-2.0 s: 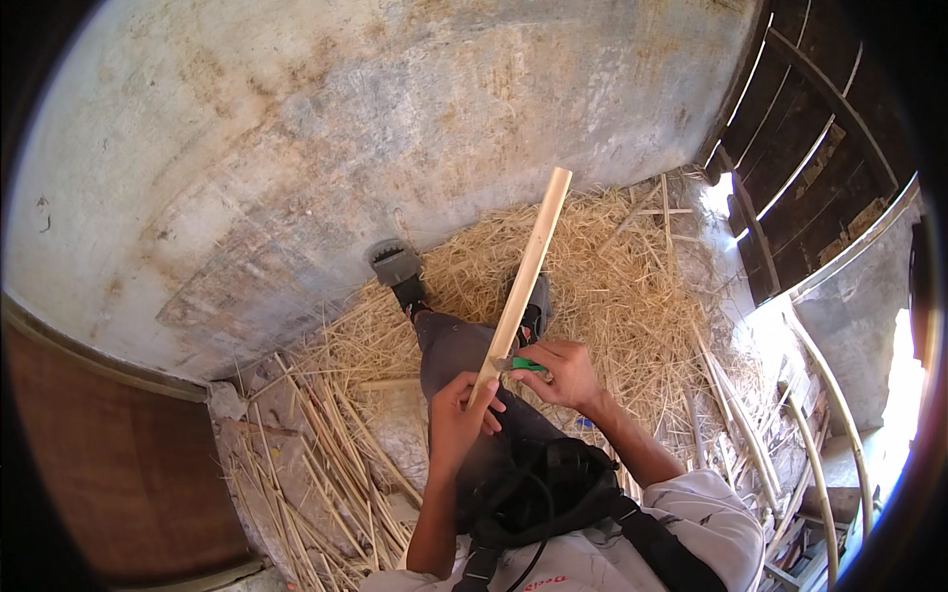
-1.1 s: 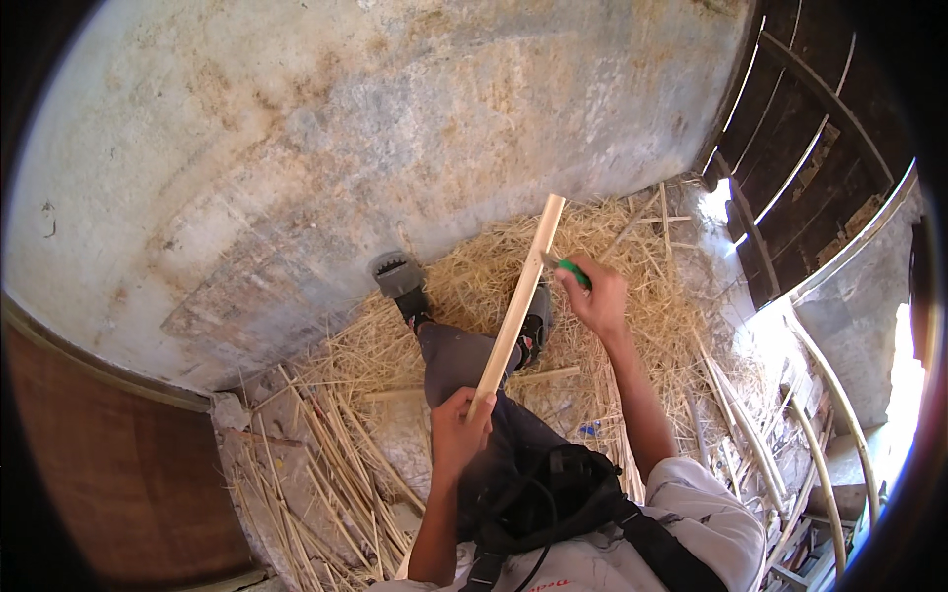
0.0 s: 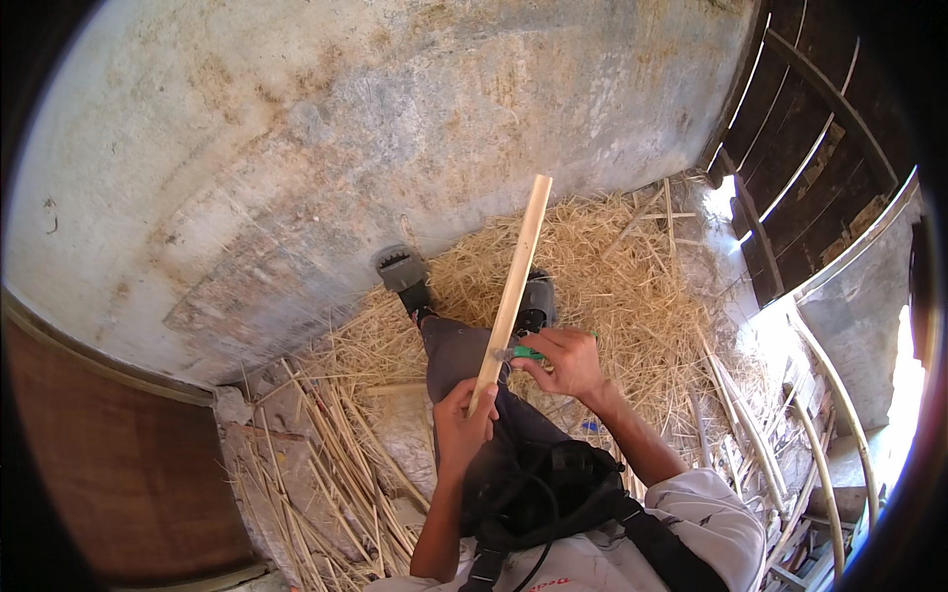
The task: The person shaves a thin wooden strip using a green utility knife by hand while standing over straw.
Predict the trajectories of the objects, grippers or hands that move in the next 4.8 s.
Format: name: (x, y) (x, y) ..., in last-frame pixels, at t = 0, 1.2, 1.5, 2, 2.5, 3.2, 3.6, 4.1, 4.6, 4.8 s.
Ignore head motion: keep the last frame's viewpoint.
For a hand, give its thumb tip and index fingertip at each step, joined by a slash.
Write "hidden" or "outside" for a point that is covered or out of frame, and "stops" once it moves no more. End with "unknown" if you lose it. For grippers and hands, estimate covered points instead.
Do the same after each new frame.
thin pale wooden strip: (510, 303) (504, 310) (510, 312) (509, 324) (501, 322) (509, 320) (520, 328) (511, 321) stops
green utility knife: (530, 354) (560, 250) (553, 273) (538, 317) (538, 330) (574, 256) (611, 227) (542, 336) (540, 334) (543, 320)
left hand: (492, 388)/(495, 386) (490, 387)/(494, 389) (495, 390)/(497, 392) (505, 366)/(512, 362) (486, 365)/(497, 382) (492, 366)/(496, 390) (499, 374)/(503, 395) (491, 371)/(496, 396) (509, 378)/(504, 382) (506, 379)/(503, 384)
right hand: (516, 362)/(526, 348) (545, 253)/(552, 244) (533, 275)/(537, 272) (514, 318)/(515, 318) (526, 339)/(533, 325) (563, 257)/(571, 248) (599, 222)/(606, 222) (528, 347)/(537, 332) (528, 344)/(538, 328) (531, 321)/(542, 305)

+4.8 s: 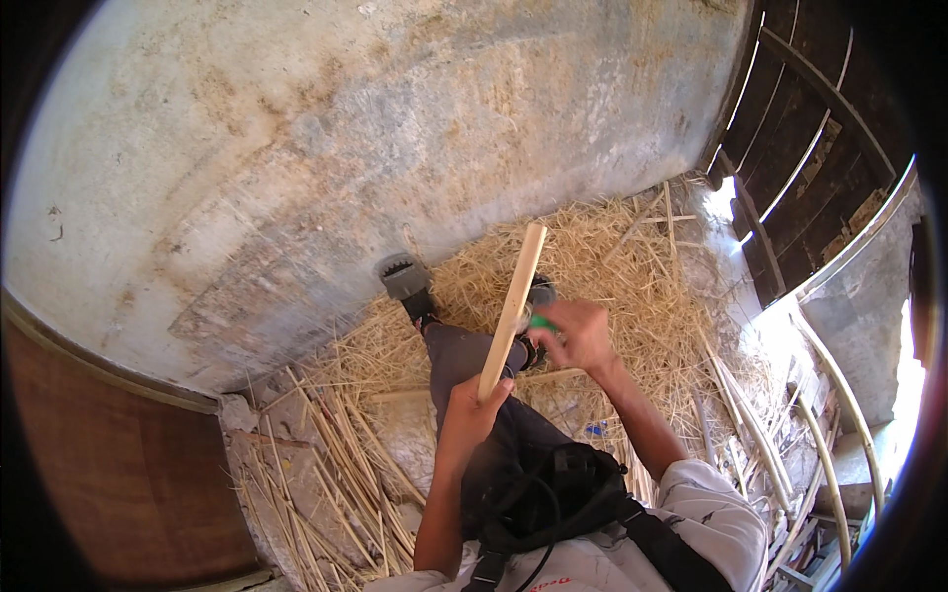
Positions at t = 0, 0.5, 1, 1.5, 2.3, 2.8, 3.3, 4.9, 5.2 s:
thin pale wooden strip: (507, 326) (525, 337) (522, 333) (516, 330) (525, 336) stops
green utility knife: (544, 324) (628, 236) (539, 361) (532, 352) (593, 294) (562, 318) (549, 353) (546, 360) (539, 367)
right hand: (531, 325)/(542, 310) (611, 228)/(612, 227) (523, 373)/(531, 356) (522, 359)/(530, 344) (579, 292)/(580, 284) (536, 323)/(533, 322) (539, 362)/(546, 349) (533, 370)/(542, 358) (526, 376)/(538, 362)

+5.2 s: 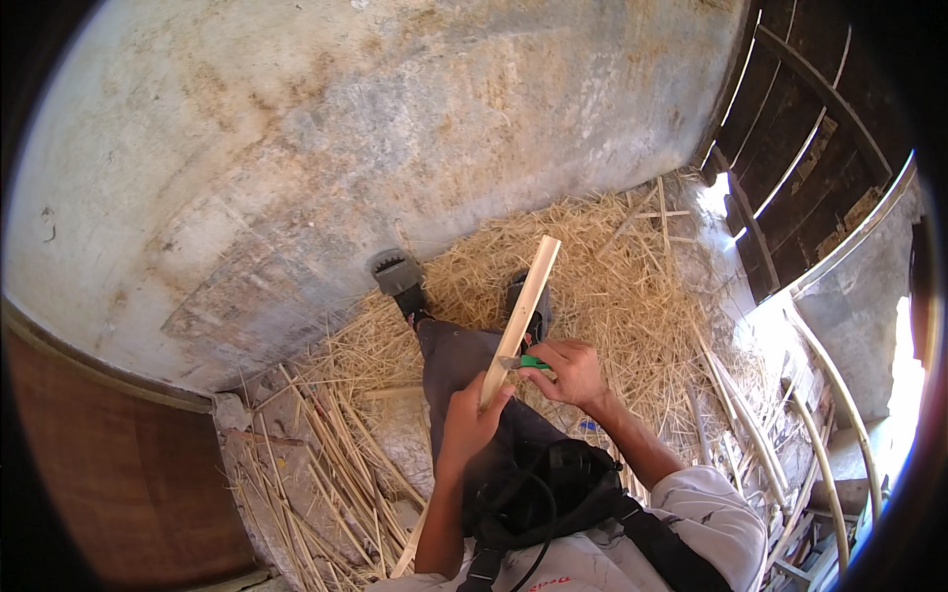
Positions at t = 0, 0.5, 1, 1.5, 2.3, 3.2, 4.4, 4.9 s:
green utility knife: (533, 363) (537, 349) (613, 273) (566, 299) (529, 357) (584, 275) (603, 255) (535, 359)
left hand: (510, 385)/(502, 379) (506, 380)/(502, 377) (512, 386)/(506, 383) (499, 380)/(517, 385) (492, 374)/(510, 384) (499, 381)/(505, 394) (510, 389)/(505, 389) (497, 378)/(508, 398)
right hand: (521, 372)/(532, 357) (527, 357)/(538, 340) (601, 272)/(596, 271) (544, 301)/(533, 300) (518, 367)/(525, 350) (568, 274)/(573, 272) (590, 255)/(596, 255) (522, 368)/(533, 354)

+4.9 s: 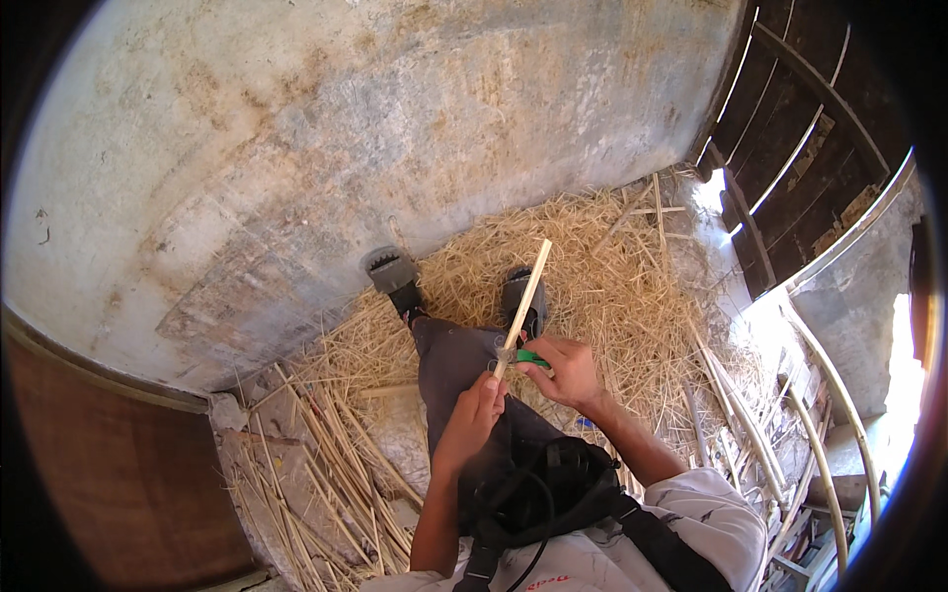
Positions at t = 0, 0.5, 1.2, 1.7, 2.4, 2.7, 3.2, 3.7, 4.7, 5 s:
green utility knife: (530, 357) (537, 338) (570, 307) (528, 357) (555, 286) (616, 246) (530, 358) (530, 352) (534, 351) (525, 363)
right hand: (518, 367)/(528, 352) (522, 347)/(534, 335) (557, 308)/(563, 301) (517, 367)/(527, 352) (549, 280)/(557, 270) (602, 243)/(603, 241) (515, 367)/(525, 353) (519, 362)/(528, 346) (523, 361)/(532, 346) (517, 372)/(527, 358)

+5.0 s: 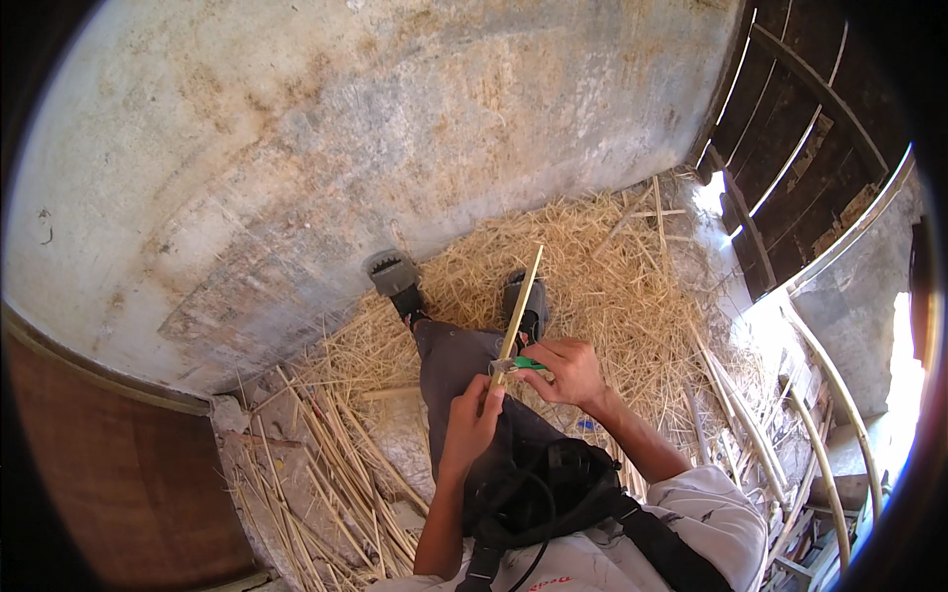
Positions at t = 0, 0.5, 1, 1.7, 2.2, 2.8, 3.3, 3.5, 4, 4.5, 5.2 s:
thin pale wooden strip: (511, 334) (511, 329) (517, 333) (530, 340) (538, 343) (525, 331) (526, 332) (523, 331) stops
green utility knife: (527, 364) (537, 333) (574, 269) (626, 239) (575, 298) (651, 264) (563, 320) (548, 345) (544, 337) (600, 255) (531, 359)
left hand: (498, 385)/(498, 398) (499, 384)/(498, 396) (504, 387)/(501, 396) (509, 394)/(506, 398) (515, 394)/(513, 393) (508, 385)/(511, 388) (502, 384)/(514, 393) (500, 383)/(511, 395) (496, 381)/(503, 396) (501, 385)/(504, 399) (491, 383)/(504, 405)
right hand: (519, 374)/(529, 359) (527, 340)/(538, 327) (559, 272)/(569, 261) (611, 231)/(616, 233) (563, 303)/(570, 291) (632, 267)/(642, 257) (551, 330)/(560, 316) (535, 354)/(545, 338) (533, 345)/(544, 331) (583, 255)/(592, 251) (520, 366)/(530, 353)

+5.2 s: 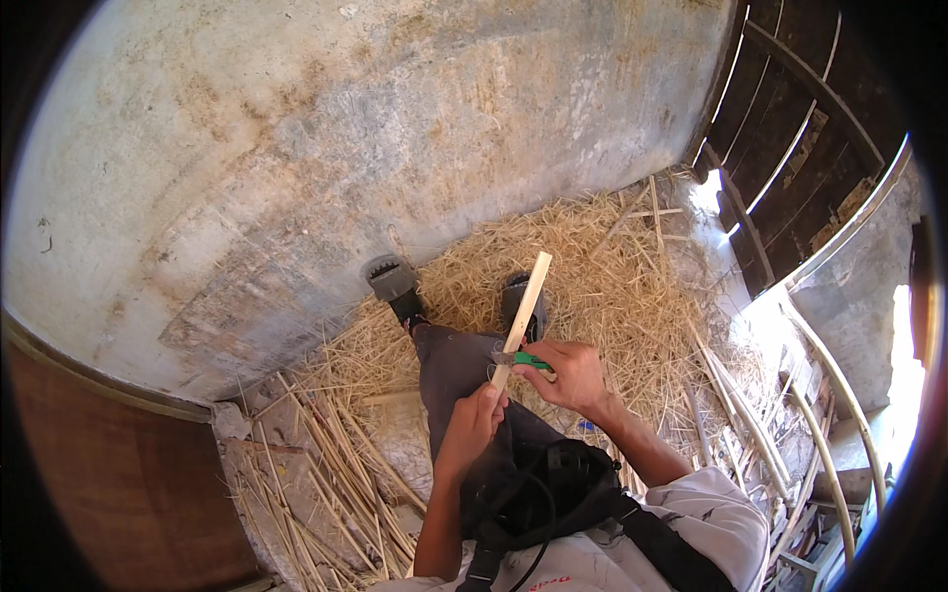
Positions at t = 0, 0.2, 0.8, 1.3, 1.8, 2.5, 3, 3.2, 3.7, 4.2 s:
green utility knife: (529, 361) (539, 342) (608, 255) (531, 364) (532, 356) (551, 299) (594, 248) (628, 235) (585, 291) (563, 290)
right hand: (518, 369)/(528, 355) (527, 353)/(537, 339) (587, 255)/(593, 252) (523, 374)/(531, 358) (520, 365)/(532, 351) (538, 302)/(548, 291) (575, 246)/(582, 244) (611, 226)/(618, 228) (572, 279)/(557, 276) (538, 286)/(544, 291)

